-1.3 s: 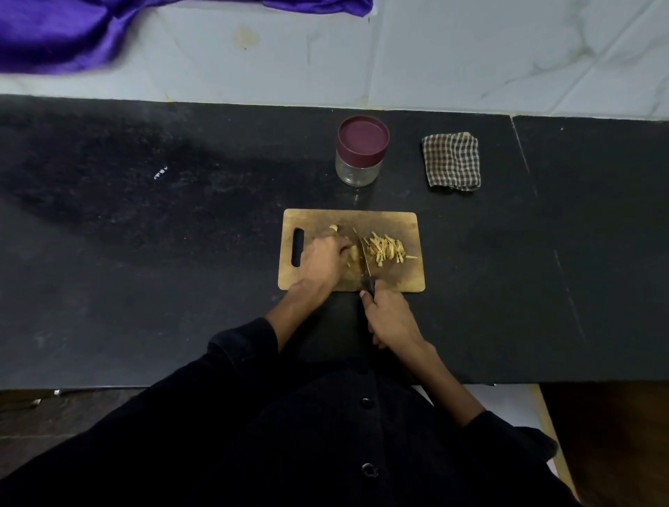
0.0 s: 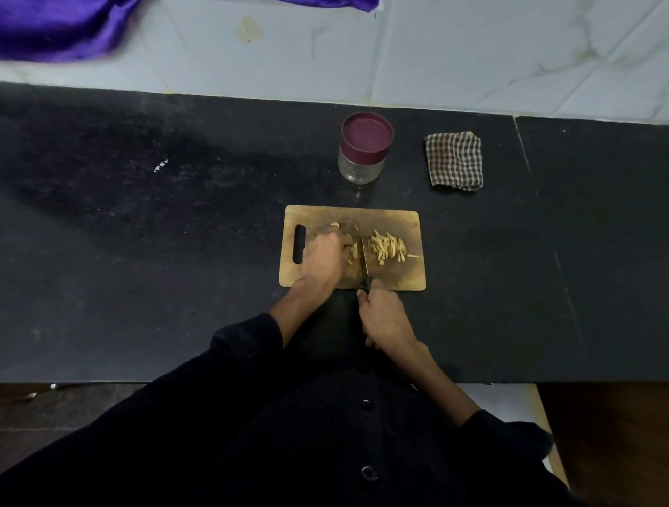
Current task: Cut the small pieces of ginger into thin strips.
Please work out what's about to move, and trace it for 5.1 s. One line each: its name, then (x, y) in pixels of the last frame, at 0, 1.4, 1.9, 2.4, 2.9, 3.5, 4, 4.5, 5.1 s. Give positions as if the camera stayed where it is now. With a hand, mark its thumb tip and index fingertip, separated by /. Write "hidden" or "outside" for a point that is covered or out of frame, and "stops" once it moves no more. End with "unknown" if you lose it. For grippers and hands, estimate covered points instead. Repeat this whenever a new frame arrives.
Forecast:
black-handled kitchen knife: (366, 268) (363, 272) (360, 271) (359, 272) (367, 270) (374, 269) (374, 269) (381, 264) (385, 263)
left hand: (344, 246)/(341, 242) (344, 247)/(348, 241) (343, 247)/(349, 247) (342, 254)/(350, 249) (335, 250)/(347, 244) (330, 250)/(345, 238) (331, 249)/(344, 238) (341, 248)/(358, 228) (358, 242)/(378, 226)
right hand: (359, 289)/(363, 297) (357, 291)/(362, 298) (356, 291)/(362, 296) (356, 296)/(361, 300) (359, 290)/(364, 298) (368, 291)/(373, 296) (373, 289)/(378, 296) (380, 279)/(386, 273) (385, 278)/(391, 274)

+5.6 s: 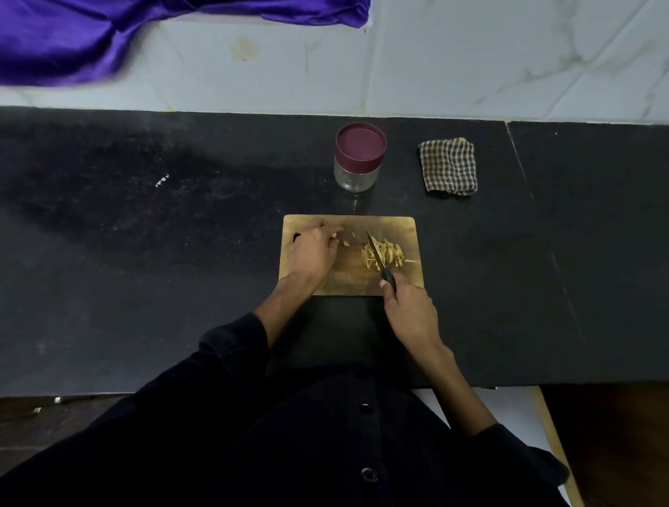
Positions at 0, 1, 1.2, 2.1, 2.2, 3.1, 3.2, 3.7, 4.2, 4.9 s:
black-handled kitchen knife: (382, 266) (383, 268) (382, 268) (381, 267) (381, 267) (382, 269) (381, 269) (366, 265) (364, 263) (361, 260)
small pale ginger slice: (334, 235) (340, 240) (343, 247) (350, 252) stops
left hand: (331, 238)/(338, 227) (332, 240)/(338, 239) (336, 248)/(340, 246) (346, 242)/(345, 242) (346, 242)/(346, 243) (346, 236)/(352, 237) (342, 237)/(348, 237) (346, 250)/(348, 249) stops
right hand: (383, 278)/(386, 270) (384, 282)/(386, 277) (383, 283)/(385, 279) (383, 283)/(385, 281) (383, 284)/(386, 280) (383, 285)/(386, 284) (382, 284)/(384, 285) (367, 278)/(370, 277) (364, 274)/(368, 273) (360, 274)/(366, 274)

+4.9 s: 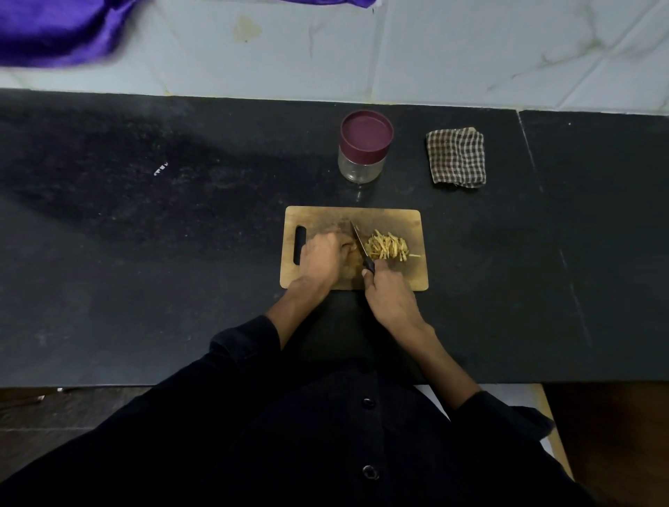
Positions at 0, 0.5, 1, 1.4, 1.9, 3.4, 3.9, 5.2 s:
black-handled kitchen knife: (365, 254) (364, 260) (375, 272) (369, 263) (361, 259) (374, 271) (366, 263) (369, 262)
left hand: (345, 244)/(350, 242) (346, 245)/(347, 241) (349, 244)/(351, 241) (345, 246)/(350, 243) (343, 246)/(347, 243) (328, 233)/(335, 226) (307, 232)/(309, 224) (353, 246)/(358, 242)
right hand: (364, 269)/(369, 268) (361, 275)/(365, 279) (375, 289)/(377, 298) (368, 277)/(371, 282) (361, 274)/(365, 278) (372, 285)/(376, 293) (366, 280)/(369, 287) (367, 279)/(370, 285)

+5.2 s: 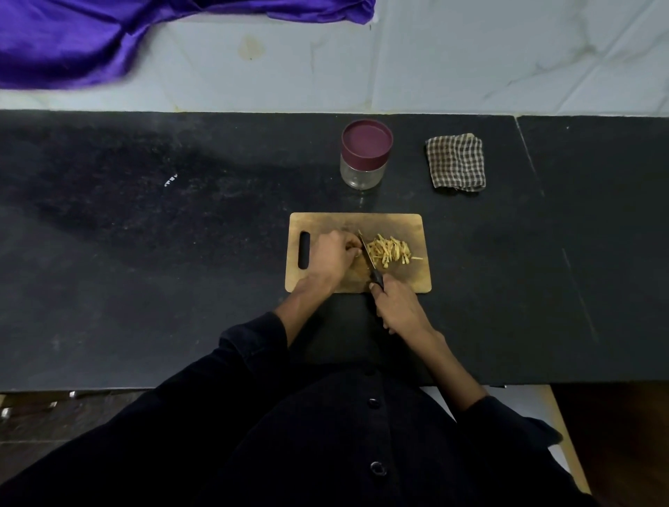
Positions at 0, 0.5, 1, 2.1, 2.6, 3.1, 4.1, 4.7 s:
left hand: (356, 250)/(361, 246) (312, 248)/(321, 241) (325, 250)/(325, 244) (351, 246)/(355, 243) (350, 248)/(355, 246) (346, 250)/(351, 245) (347, 256)/(353, 249) (345, 258)/(352, 252)

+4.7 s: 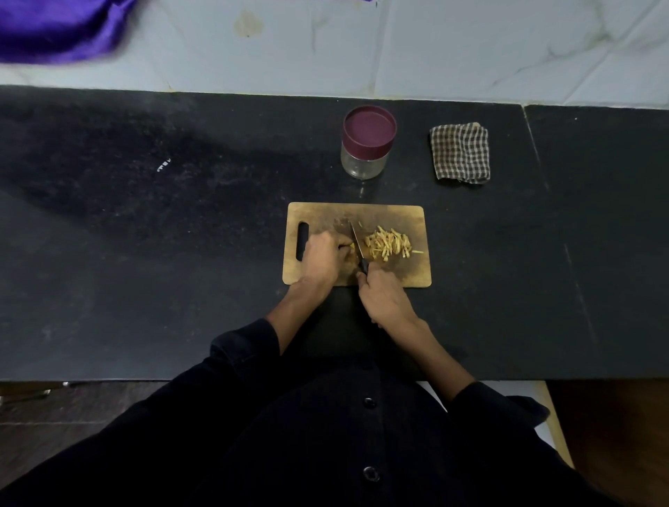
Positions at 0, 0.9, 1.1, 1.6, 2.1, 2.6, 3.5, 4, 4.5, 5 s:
black-handled kitchen knife: (362, 257) (373, 269) (369, 266) (362, 264) (361, 262) (368, 275) (371, 268) (368, 259) stops
left hand: (344, 250)/(351, 245) (347, 250)/(349, 249) (349, 252)/(353, 248) (346, 250)/(352, 243) (344, 250)/(352, 248) (347, 249)/(351, 249) (311, 232)/(317, 222) (330, 248)/(333, 239) (330, 255)/(334, 250) (330, 247)/(333, 242)
right hand: (358, 271)/(364, 277) (366, 286)/(370, 295) (365, 285)/(368, 292) (358, 281)/(363, 288) (358, 279)/(364, 284) (366, 294)/(371, 301) (367, 286)/(372, 295) (367, 277)/(371, 284) stops

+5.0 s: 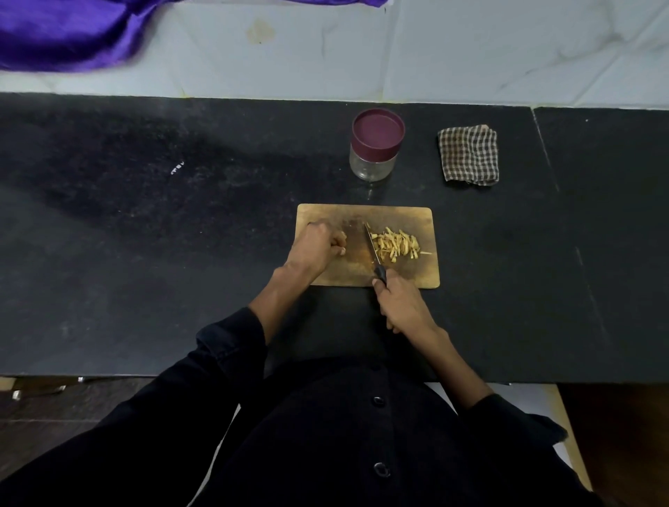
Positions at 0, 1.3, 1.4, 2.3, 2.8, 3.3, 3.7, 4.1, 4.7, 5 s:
small round ginger piece: (342, 251) (357, 243) (357, 243) (360, 245) stops
left hand: (339, 247)/(342, 243) (348, 244)/(354, 238) (349, 245)/(354, 240) (348, 243)/(353, 250) (353, 240)/(362, 238) (324, 236)/(329, 236) (329, 240)/(333, 242) (336, 231)/(339, 231) (342, 240)/(343, 235) (345, 243)/(347, 241)

